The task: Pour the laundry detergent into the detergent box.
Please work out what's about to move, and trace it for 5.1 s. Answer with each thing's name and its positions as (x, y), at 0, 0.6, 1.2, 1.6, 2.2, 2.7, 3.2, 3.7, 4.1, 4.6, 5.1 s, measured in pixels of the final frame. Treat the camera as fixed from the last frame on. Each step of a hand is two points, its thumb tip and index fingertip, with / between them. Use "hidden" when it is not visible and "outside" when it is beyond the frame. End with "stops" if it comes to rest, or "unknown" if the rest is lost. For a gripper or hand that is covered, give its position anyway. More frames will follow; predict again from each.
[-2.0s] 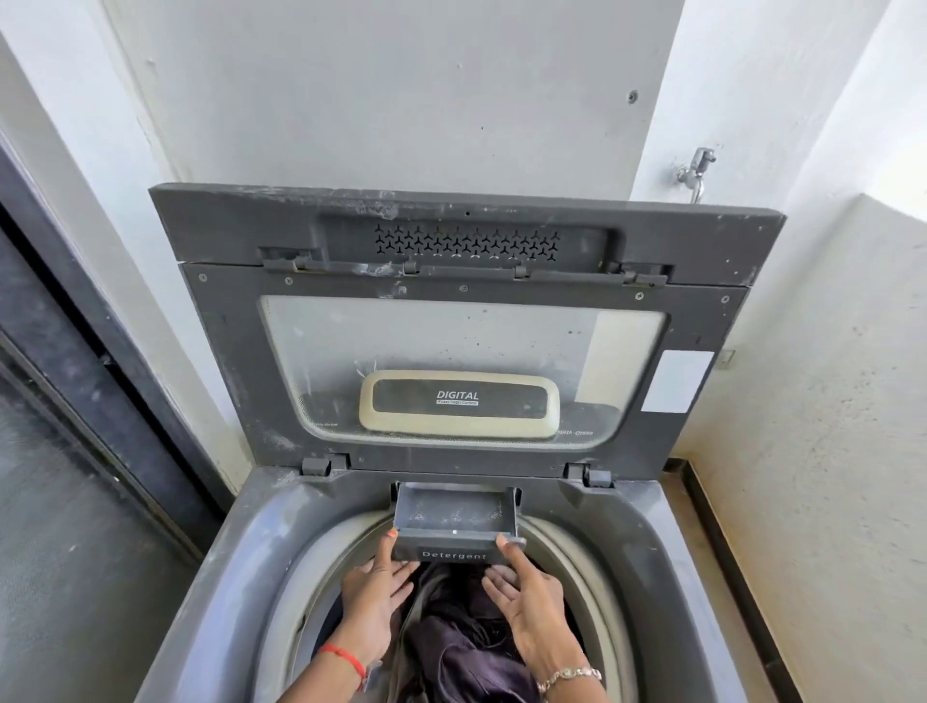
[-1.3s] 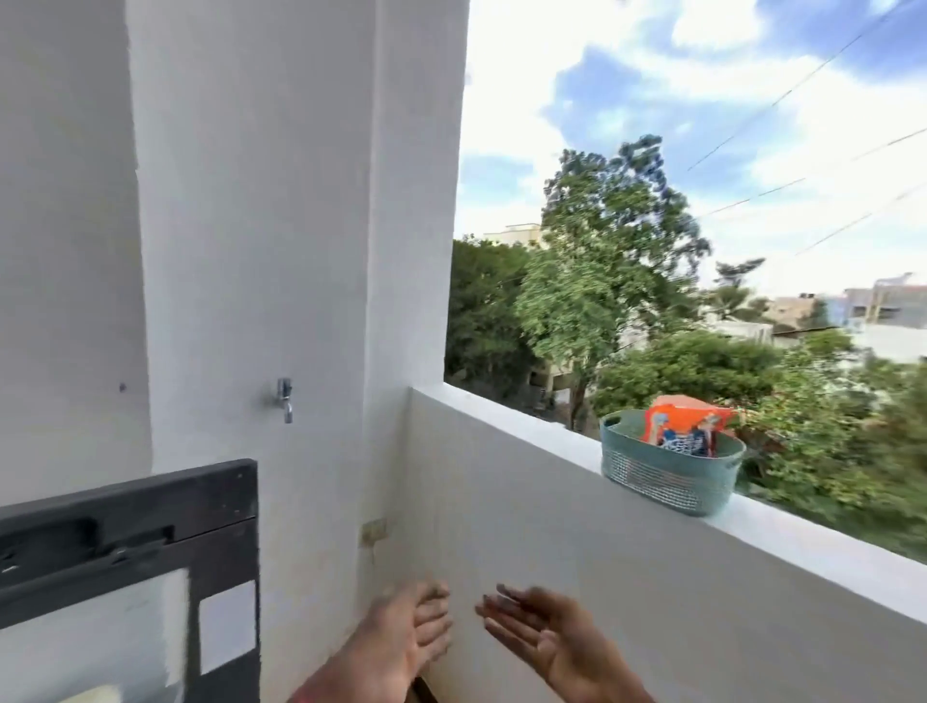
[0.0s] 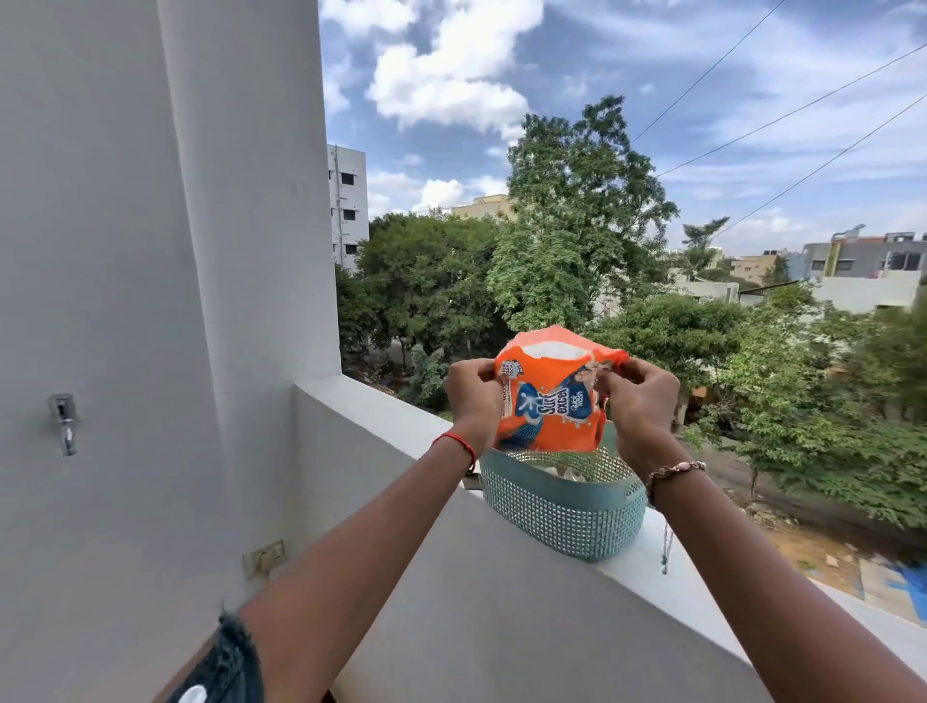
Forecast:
orange detergent packet: (553, 391) (71, 524) hidden hidden hidden hidden hidden hidden hidden outside (473, 404)
left hand: (501, 378)/(508, 374) (18, 472)/(44, 451) unknown
right hand: (599, 374)/(607, 360) (213, 443)/(228, 407) unknown

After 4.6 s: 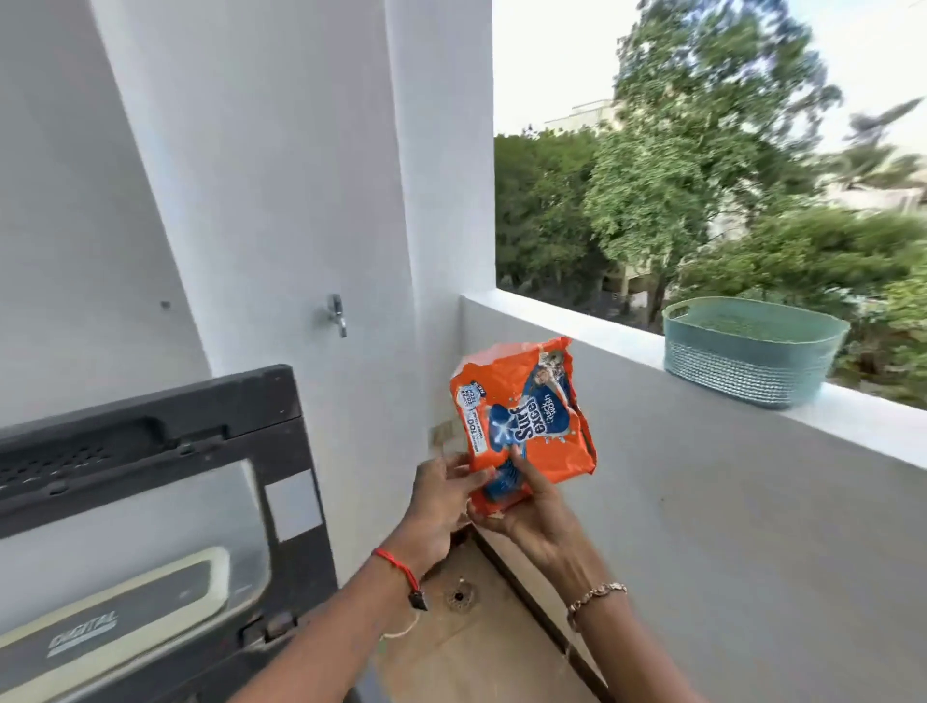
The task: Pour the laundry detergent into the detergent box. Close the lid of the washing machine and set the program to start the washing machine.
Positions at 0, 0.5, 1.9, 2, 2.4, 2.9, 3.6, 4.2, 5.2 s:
orange detergent packet: (523, 420) (742, 262) (777, 310) (777, 310) hidden hidden hidden hidden hidden
washing machine lid with window: (145, 544) (145, 544) (145, 544) (145, 544) (145, 544) (145, 544) (145, 544) (145, 544) (118, 542)
left hand: (495, 474)/(496, 461) (688, 314)/(693, 306) (515, 425)/(455, 383) (440, 486)/(378, 438) outside outside outside (16, 663)/outside outside
right hand: (499, 449)/(482, 453) (752, 323)/(767, 312) (522, 428)/(529, 398) (447, 484)/(454, 453) outside outside (208, 689)/outside (88, 605)/(112, 610) outside/(2, 449)

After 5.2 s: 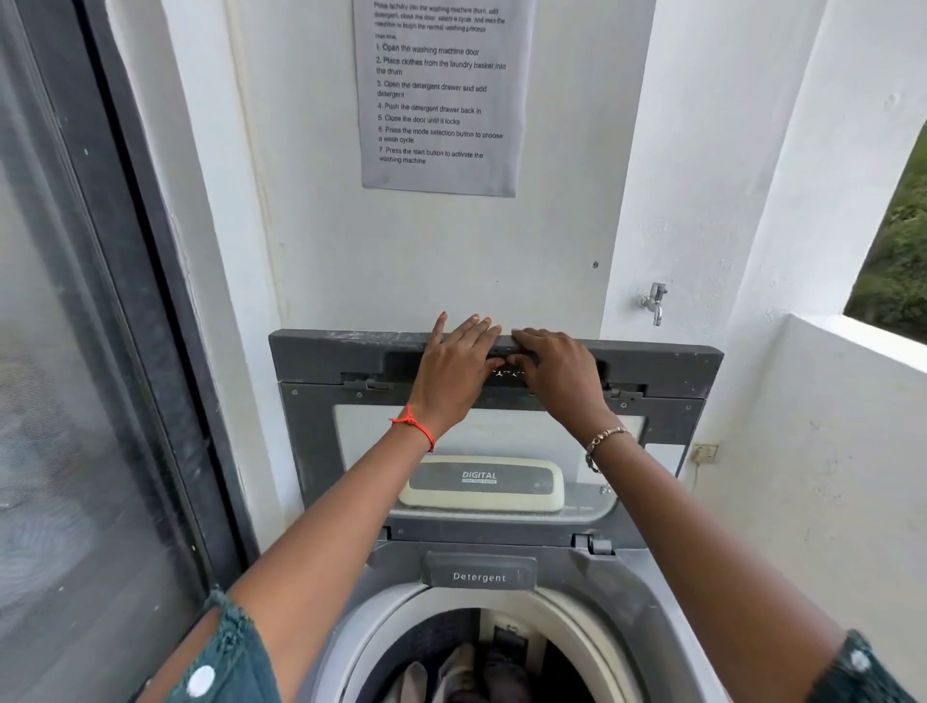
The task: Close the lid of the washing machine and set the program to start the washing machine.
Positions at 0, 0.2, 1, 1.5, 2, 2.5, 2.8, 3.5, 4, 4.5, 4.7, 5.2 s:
washing machine lid with window: (490, 431) (493, 443) (486, 655) (484, 666) (486, 680) (486, 688) stops
left hand: (495, 359)/(492, 327) (491, 383)/(492, 354) outside outside outside outside outside outside outside stops
right hand: (517, 351)/(518, 342) (522, 370)/(522, 355) outside/(500, 683) outside outside outside outside outside outside stops

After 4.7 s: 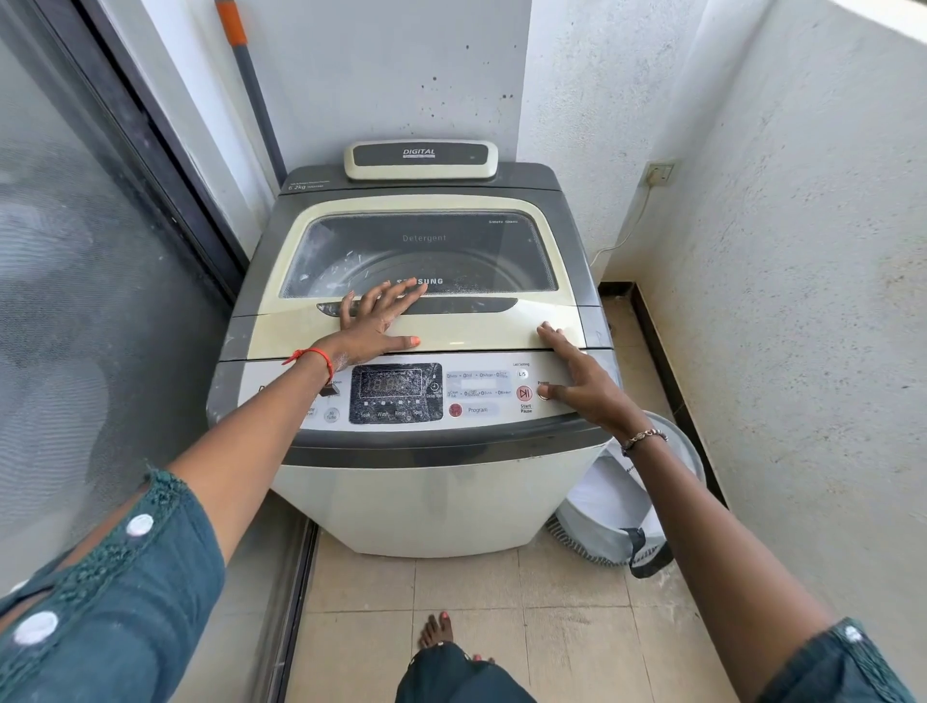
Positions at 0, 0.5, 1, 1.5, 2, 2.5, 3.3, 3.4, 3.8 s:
left hand: (422, 341)/(425, 286) (422, 341)/(425, 285) (421, 342)/(425, 286) (422, 342)/(425, 286) (420, 331)/(424, 287) (407, 323)/(416, 290) stops
right hand: (542, 392)/(539, 331) (542, 393)/(537, 332) (544, 392)/(535, 327) (526, 388)/(537, 327) (498, 374)/(537, 321) (413, 388)/(471, 330) (332, 437)/(354, 387) (334, 447)/(330, 411) (411, 392)/(412, 382)

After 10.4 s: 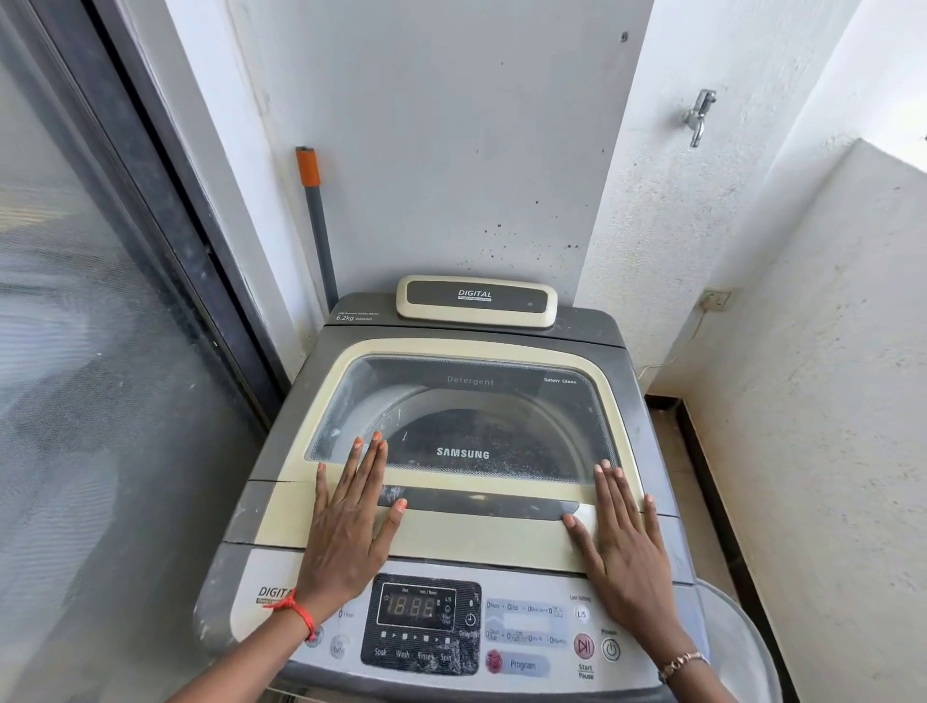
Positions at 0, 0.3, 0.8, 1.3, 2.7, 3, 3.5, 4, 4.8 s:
right hand: (573, 517)/(598, 466) (573, 519)/(599, 467) (571, 516)/(597, 467) (571, 510)/(595, 470) (569, 520)/(594, 471) (571, 521)/(592, 470) (570, 520)/(594, 469) (574, 525)/(598, 466) (577, 536)/(597, 471)

